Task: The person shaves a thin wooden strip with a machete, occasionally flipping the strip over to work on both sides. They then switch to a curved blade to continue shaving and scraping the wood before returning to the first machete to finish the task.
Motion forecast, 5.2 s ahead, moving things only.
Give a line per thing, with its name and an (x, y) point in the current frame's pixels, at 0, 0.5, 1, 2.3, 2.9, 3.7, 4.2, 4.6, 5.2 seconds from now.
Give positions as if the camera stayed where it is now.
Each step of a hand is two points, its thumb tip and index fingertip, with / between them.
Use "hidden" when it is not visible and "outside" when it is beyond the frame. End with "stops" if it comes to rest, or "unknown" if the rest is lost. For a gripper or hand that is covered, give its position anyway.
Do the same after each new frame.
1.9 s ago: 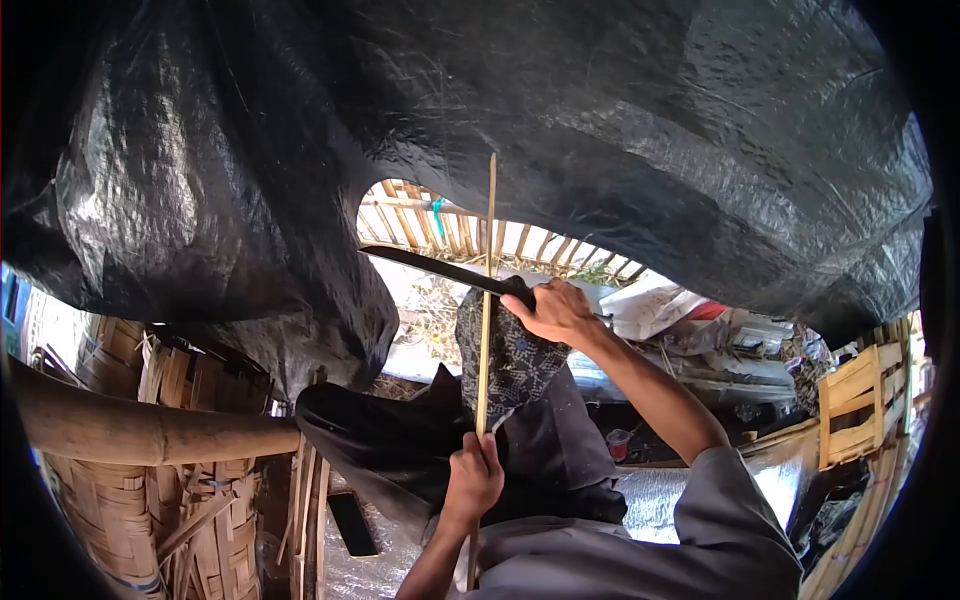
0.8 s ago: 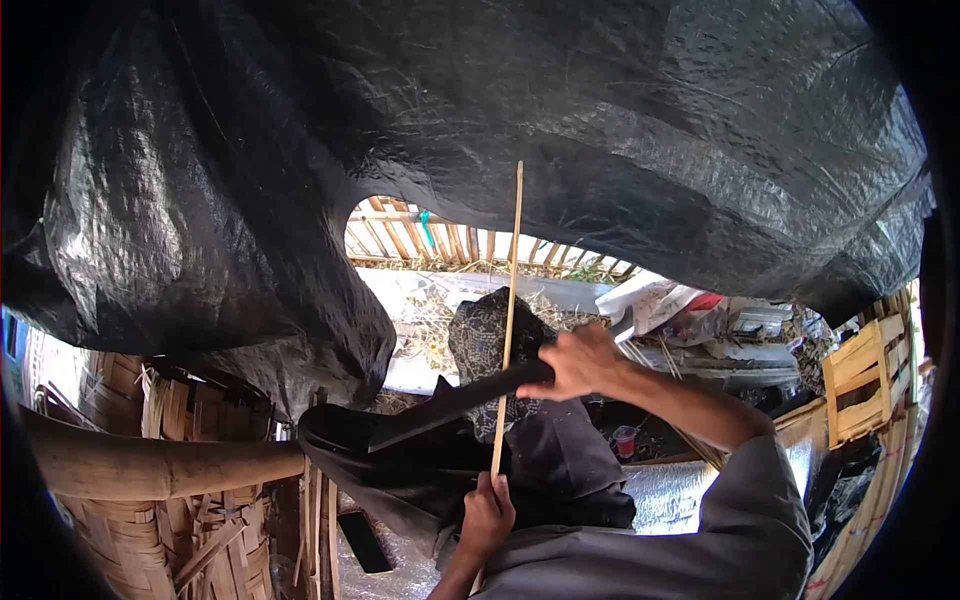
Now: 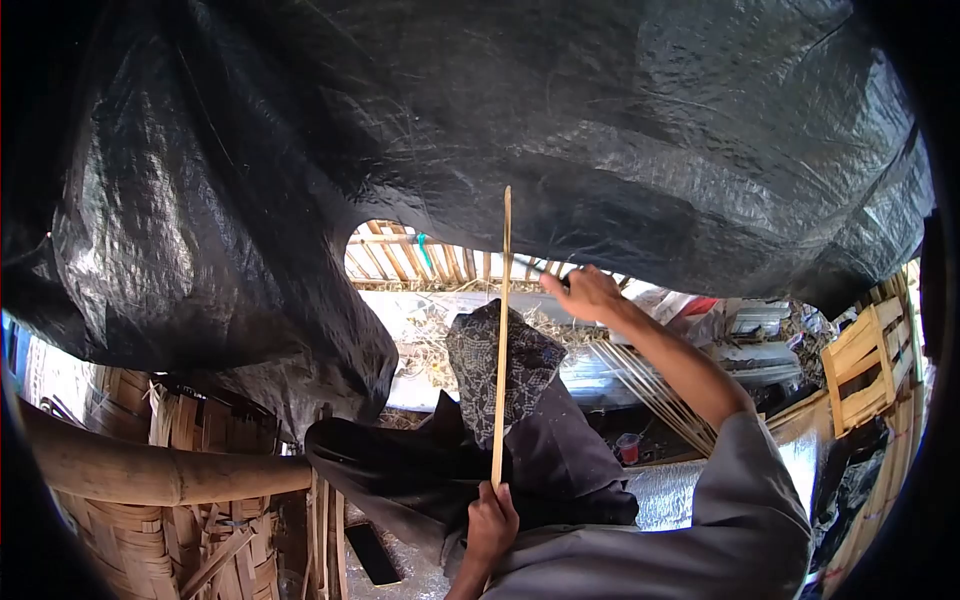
thin bamboo strip: (501, 387) (499, 391) (497, 379) (500, 372) (498, 371) (494, 380) (497, 349) (496, 340) (489, 395)
dark-bladed machete: (528, 265) (512, 338) (571, 377) (545, 332) (471, 337) (466, 349) (459, 371) (452, 358) (450, 344)
left hand: (506, 487)/(500, 498) (496, 480)/(496, 497) (485, 430)/(509, 452) (489, 425)/(509, 441) (494, 404)/(515, 410) (472, 449)/(506, 476) (495, 402)/(498, 431) (495, 390)/(497, 411) (497, 442)/(502, 456)
right hand: (542, 280)/(579, 305) (549, 369)/(573, 375) (579, 404)/(569, 433) (568, 358)/(575, 371) (517, 358)/(535, 337) (499, 366)/(525, 344) (494, 386)/(514, 355) (491, 375)/(517, 352) (476, 361)/(519, 355)

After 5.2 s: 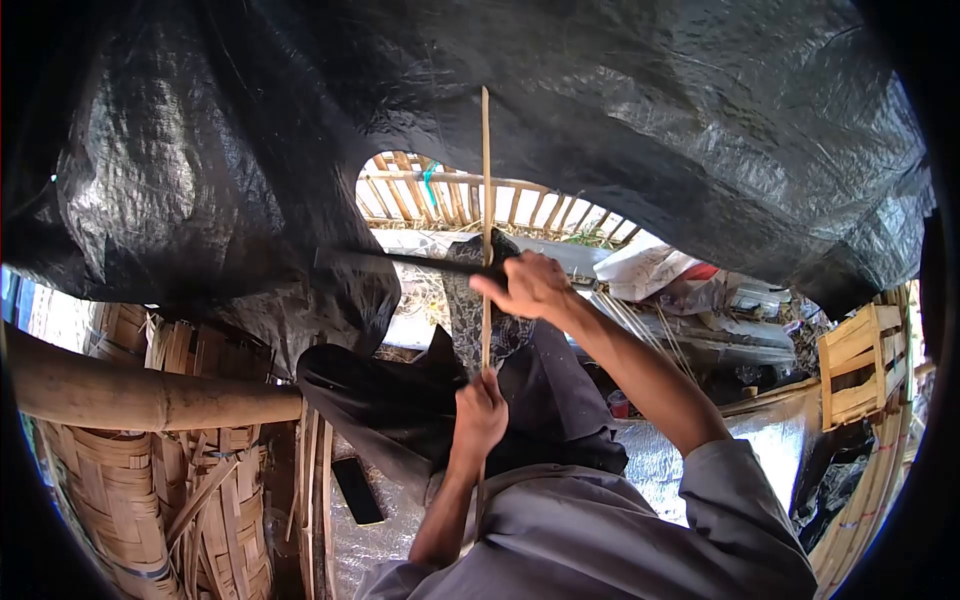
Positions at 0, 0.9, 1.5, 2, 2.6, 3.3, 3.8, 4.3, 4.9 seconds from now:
thin bamboo strip: (486, 322) (490, 275) (488, 318) (494, 287) (486, 329) (477, 368) (474, 341) (483, 348) (469, 383)
dark-bladed machete: (450, 267) (451, 274) (446, 256) (459, 272) (455, 275) (471, 232) (454, 280) (479, 229) (452, 259)
left hand: (491, 371)/(494, 388) (503, 302)/(499, 307) (496, 356)/(490, 368) (503, 309)/(498, 317) (494, 370)/(484, 378) (480, 452)/(470, 455) (476, 401)/(467, 407) (484, 396)/(475, 403) (465, 479)/(457, 483)
right hand: (475, 285)/(519, 285) (488, 290)/(521, 278) (479, 277)/(517, 272) (486, 285)/(525, 275) (491, 296)/(530, 289) (478, 251)/(519, 278) (482, 301)/(524, 290) (489, 235)/(528, 264) (488, 281)/(534, 282)

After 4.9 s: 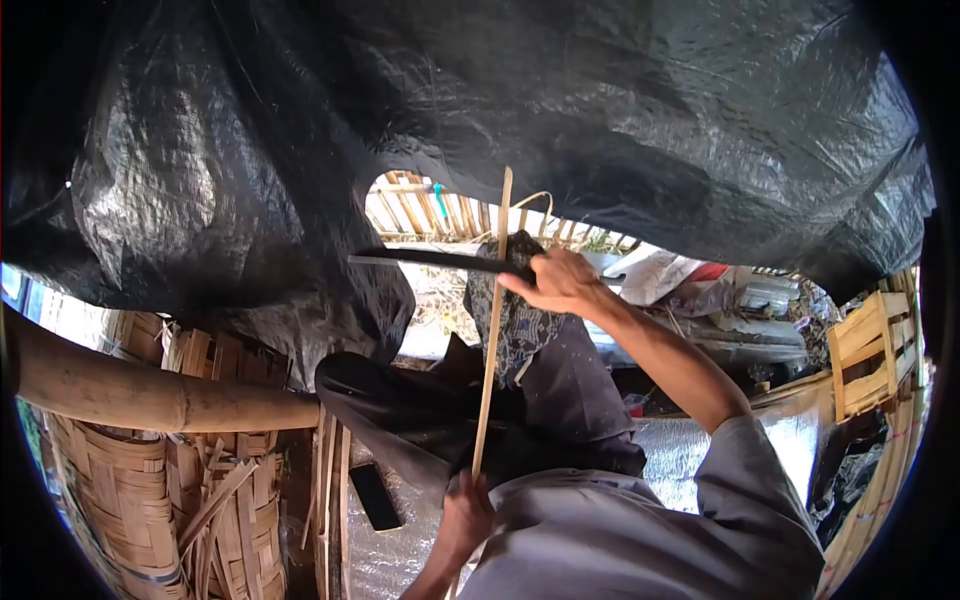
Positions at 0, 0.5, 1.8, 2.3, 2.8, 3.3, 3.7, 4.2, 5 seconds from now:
thin bamboo strip: (487, 382) (498, 312) (494, 364) (492, 342) (483, 396) (483, 353) (496, 384) (484, 371) (480, 321)
dark-bladed machete: (468, 262) (473, 277) (478, 263) (463, 278) (453, 271) (461, 290) (471, 227) (482, 273) (589, 321)
left hand: (485, 477)/(477, 481) (503, 334)/(494, 339) (494, 347)/(506, 344) (501, 321)/(496, 329) (488, 416)/(485, 420) (493, 335)/(490, 342) (505, 411)/(501, 418) (493, 385)/(488, 392) (483, 353)/(497, 361)
right hand: (503, 282)/(547, 283) (500, 293)/(543, 285) (503, 278)/(542, 274) (495, 294)/(527, 281) (479, 287)/(525, 282) (489, 307)/(527, 295) (501, 240)/(533, 250) (515, 283)/(550, 273) (601, 322)/(607, 358)

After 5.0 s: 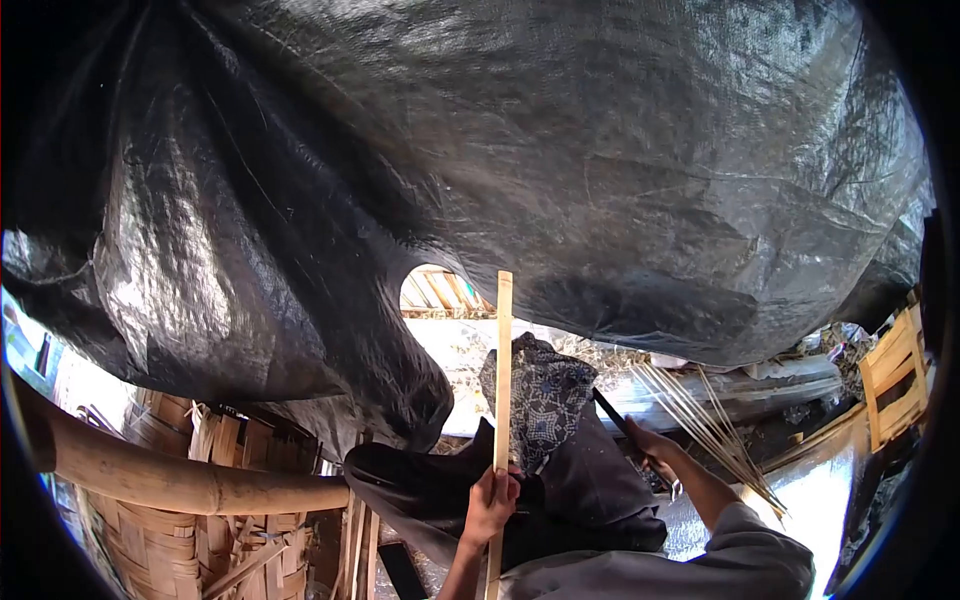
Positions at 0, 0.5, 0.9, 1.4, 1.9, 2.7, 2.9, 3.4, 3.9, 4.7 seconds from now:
thin bamboo strip: (501, 438) (500, 425) (516, 394) (506, 426) (510, 417) (511, 397) (496, 407) (513, 390) (518, 387) (515, 426)
dark-bladed machete: (615, 415) (636, 395) (539, 340) (488, 370) (470, 364) (485, 349) (480, 352) (483, 384) (481, 390) (477, 361)
left hand: (503, 471)/(517, 474) (499, 440)/(509, 457) (512, 398)/(521, 415) (484, 448)/(500, 467) (507, 474)/(516, 495) (484, 426)/(505, 440) (497, 494)/(510, 504) (517, 431)/(524, 449) (519, 403)/(524, 425) (515, 481)/(522, 506)
right hand: (627, 417)/(632, 451) (656, 417)/(656, 456) (581, 375)/(590, 396) (514, 380)/(550, 371) (509, 374)/(543, 367) (517, 363)/(554, 372) (517, 367)/(549, 377) (522, 401)/(555, 393) (515, 404)/(541, 384) (507, 381)/(550, 374)

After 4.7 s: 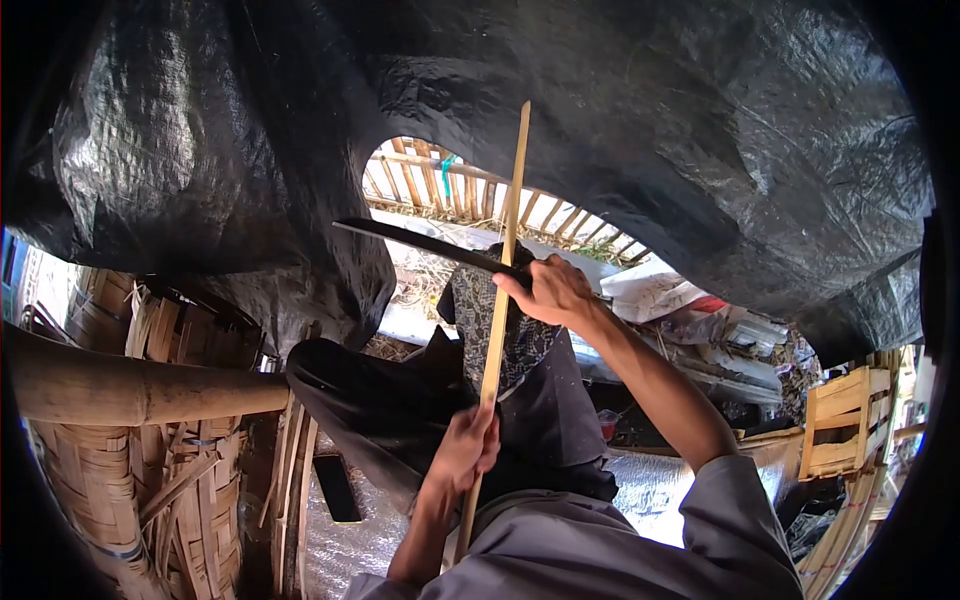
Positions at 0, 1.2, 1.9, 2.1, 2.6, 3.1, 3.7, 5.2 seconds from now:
thin bamboo strip: (497, 337) (493, 328) (501, 327) (508, 310) (506, 309) (502, 323) (506, 315) (505, 314)
dark-bladed machete: (465, 256) (458, 300) (483, 267) (483, 269) (472, 280) (467, 285) (486, 294) (532, 219)
left hand: (488, 402)/(491, 432) (496, 345)/(498, 375) (485, 324)/(497, 338) (507, 302)/(514, 328) (507, 294)/(511, 325) (503, 313)/(506, 345) (495, 312)/(507, 343) (487, 343)/(499, 377)
right hand: (497, 285)/(541, 288) (494, 320)/(538, 308) (513, 292)/(549, 289) (515, 297)/(551, 292) (507, 304)/(548, 306) (501, 311)/(540, 304) (517, 317)/(561, 314) (551, 241)/(585, 270)

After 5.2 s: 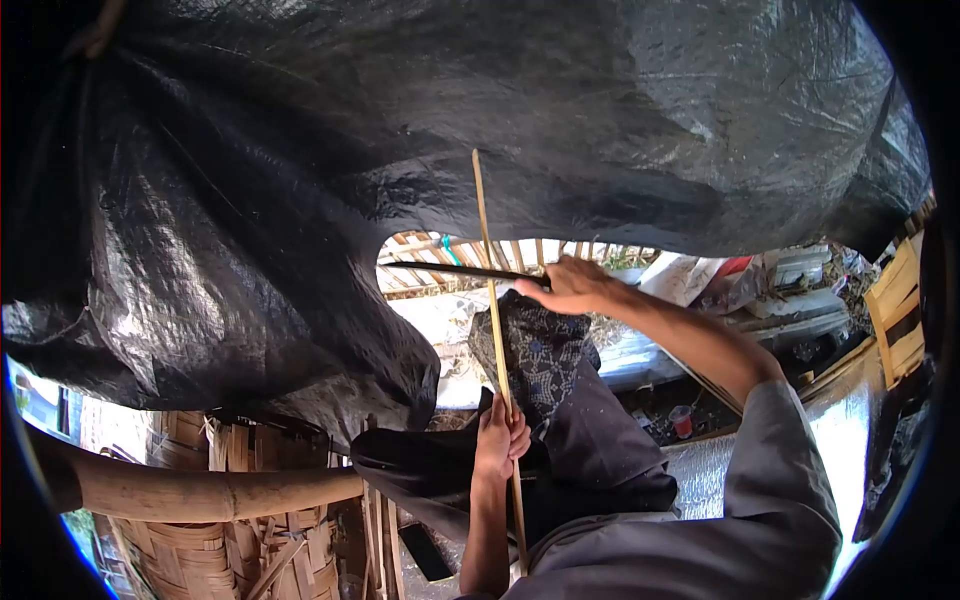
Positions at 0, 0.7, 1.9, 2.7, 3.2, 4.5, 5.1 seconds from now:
thin bamboo strip: (501, 363) (499, 364) (499, 385) (515, 355) (501, 353) (547, 337) (548, 341)
dark-bladed machete: (498, 274) (509, 320) (656, 367) (542, 348) (585, 334) (529, 366) (560, 377)
left hand: (493, 392)/(513, 417) (496, 410)/(510, 437) (492, 439)/(514, 440) (512, 412)/(533, 429) (498, 433)/(513, 451) (522, 412)/(548, 422) (521, 443)/(547, 469)
right hand: (518, 288)/(566, 298) (540, 332)/(583, 311) (673, 381)/(667, 424) (572, 383)/(608, 381) (631, 391)/(599, 388) (558, 392)/(593, 366) (600, 412)/(603, 373)

